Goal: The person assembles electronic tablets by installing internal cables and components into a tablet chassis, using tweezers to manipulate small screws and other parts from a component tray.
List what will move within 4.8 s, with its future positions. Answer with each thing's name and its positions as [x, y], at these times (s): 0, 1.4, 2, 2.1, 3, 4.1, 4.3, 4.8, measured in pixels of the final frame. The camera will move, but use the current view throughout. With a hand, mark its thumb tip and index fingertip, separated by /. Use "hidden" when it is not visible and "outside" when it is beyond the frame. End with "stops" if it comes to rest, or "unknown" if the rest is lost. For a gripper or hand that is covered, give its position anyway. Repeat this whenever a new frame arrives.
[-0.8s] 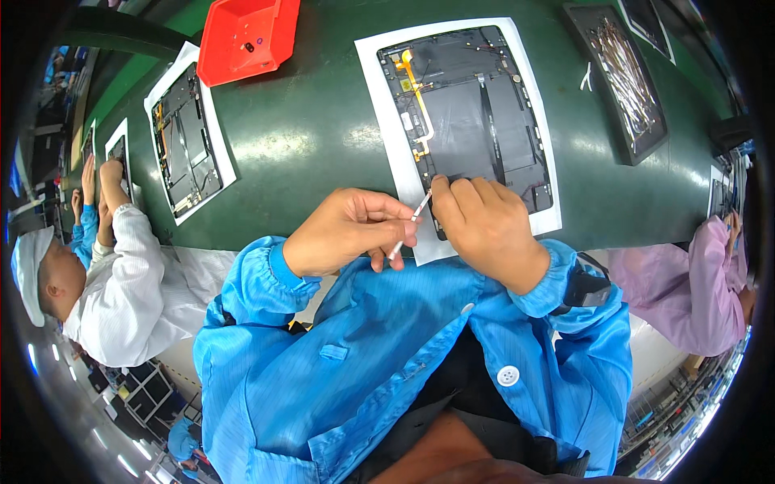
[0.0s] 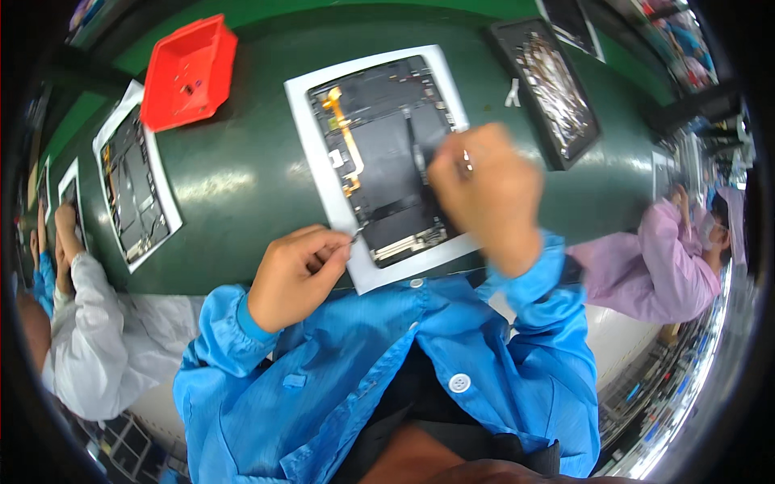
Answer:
thin copper-brown flex cable: [358, 231] [381, 203] [381, 204] [382, 204] [382, 191] stops
white backing strip: [466, 160] [509, 96] stops
left hand: [340, 255]/[345, 248] [386, 281]/[384, 238] [391, 282]/[386, 240] [393, 282]/[385, 239] [392, 278]/[386, 235] [399, 282]/[387, 238] stops
right hand: [449, 153]/[456, 157] [385, 187]/[385, 173] [386, 188]/[385, 175] [386, 187]/[385, 174] [391, 204]/[385, 167] [392, 178]/[388, 167] stops

